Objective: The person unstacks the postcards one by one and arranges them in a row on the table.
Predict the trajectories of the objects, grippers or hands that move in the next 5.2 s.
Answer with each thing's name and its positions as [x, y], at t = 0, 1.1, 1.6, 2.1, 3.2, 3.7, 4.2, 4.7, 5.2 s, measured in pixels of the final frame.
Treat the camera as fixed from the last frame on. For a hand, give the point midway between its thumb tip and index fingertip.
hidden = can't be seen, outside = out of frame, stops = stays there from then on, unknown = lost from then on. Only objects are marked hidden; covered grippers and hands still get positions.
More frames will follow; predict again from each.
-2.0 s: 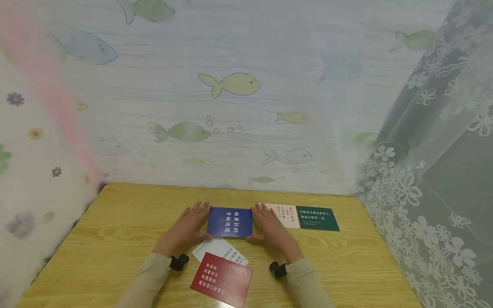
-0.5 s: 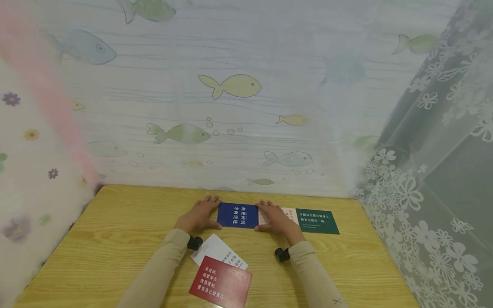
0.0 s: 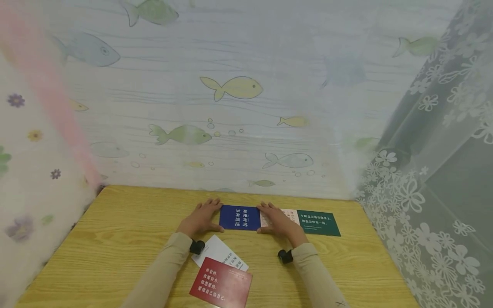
left hand: [221, 217] [217, 221] [213, 249] [210, 280] [211, 284] [209, 285] [207, 284] [208, 275] [206, 274]
right hand: [255, 218] [249, 231] [238, 268] [238, 293] [246, 295] [245, 287] [247, 283] [249, 278] [248, 278]

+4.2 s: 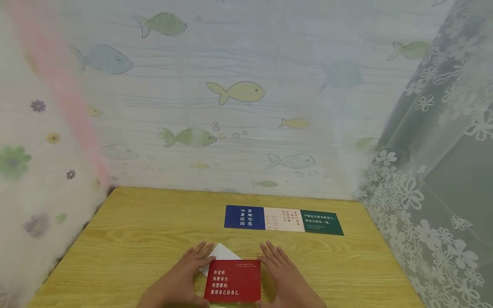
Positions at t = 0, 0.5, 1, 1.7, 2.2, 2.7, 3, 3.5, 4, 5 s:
red postcard: [233, 281] [233, 274] [232, 273] [226, 263] [221, 258] [216, 254] [214, 253] [208, 242] [205, 232] [202, 214]
left hand: [213, 279] [214, 271] [212, 270] [203, 262] [199, 257] [195, 254] [192, 251] [187, 241] [184, 231] [184, 213]
right hand: [252, 278] [253, 274] [252, 273] [248, 263] [242, 258] [237, 254] [234, 251] [228, 241] [223, 229] [219, 215]

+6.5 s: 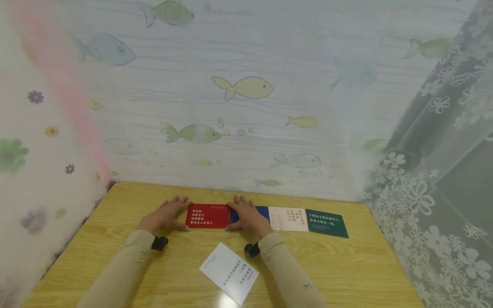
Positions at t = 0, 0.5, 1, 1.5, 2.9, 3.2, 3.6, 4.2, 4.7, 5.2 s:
white postcard: [230, 272] [230, 272] [230, 272] [229, 280] [226, 293] [227, 293] [228, 294] [227, 296] [224, 289] [218, 279]
left hand: [189, 216] [188, 215] [196, 232] [215, 263] [205, 282] [205, 284] [205, 283] [208, 282] [204, 277] [198, 272]
right hand: [224, 216] [222, 217] [226, 240] [236, 277] [246, 283] [246, 283] [248, 287] [247, 285] [245, 278] [242, 270]

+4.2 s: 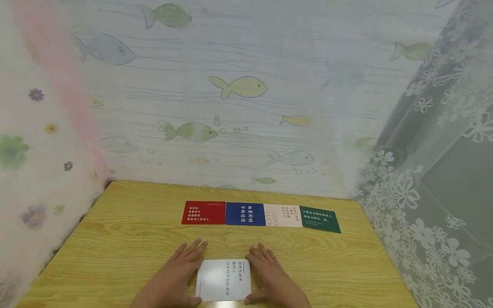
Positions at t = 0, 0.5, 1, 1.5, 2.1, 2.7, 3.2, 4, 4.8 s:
white postcard: [223, 280] [222, 273] [218, 265] [210, 262] [204, 256] [196, 250] [187, 244] [175, 234] [161, 219]
left hand: [204, 276] [200, 271] [195, 266] [187, 262] [182, 257] [175, 251] [165, 245] [153, 236] [142, 219]
right hand: [243, 278] [240, 272] [238, 264] [232, 261] [226, 254] [218, 249] [208, 242] [195, 232] [181, 218]

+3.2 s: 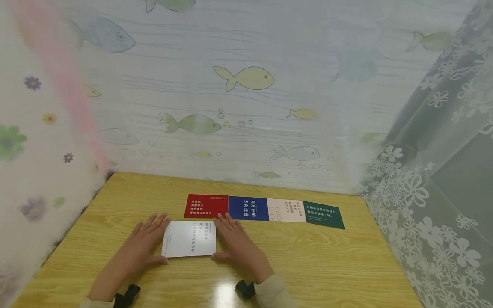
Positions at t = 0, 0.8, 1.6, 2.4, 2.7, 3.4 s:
white postcard: [190, 239] [177, 228] [163, 213] [162, 205] [163, 205] hidden
left hand: [168, 240] [155, 230] [144, 213] [144, 206] [144, 207] unknown
right hand: [211, 237] [198, 227] [183, 212] [181, 204] [182, 205] unknown

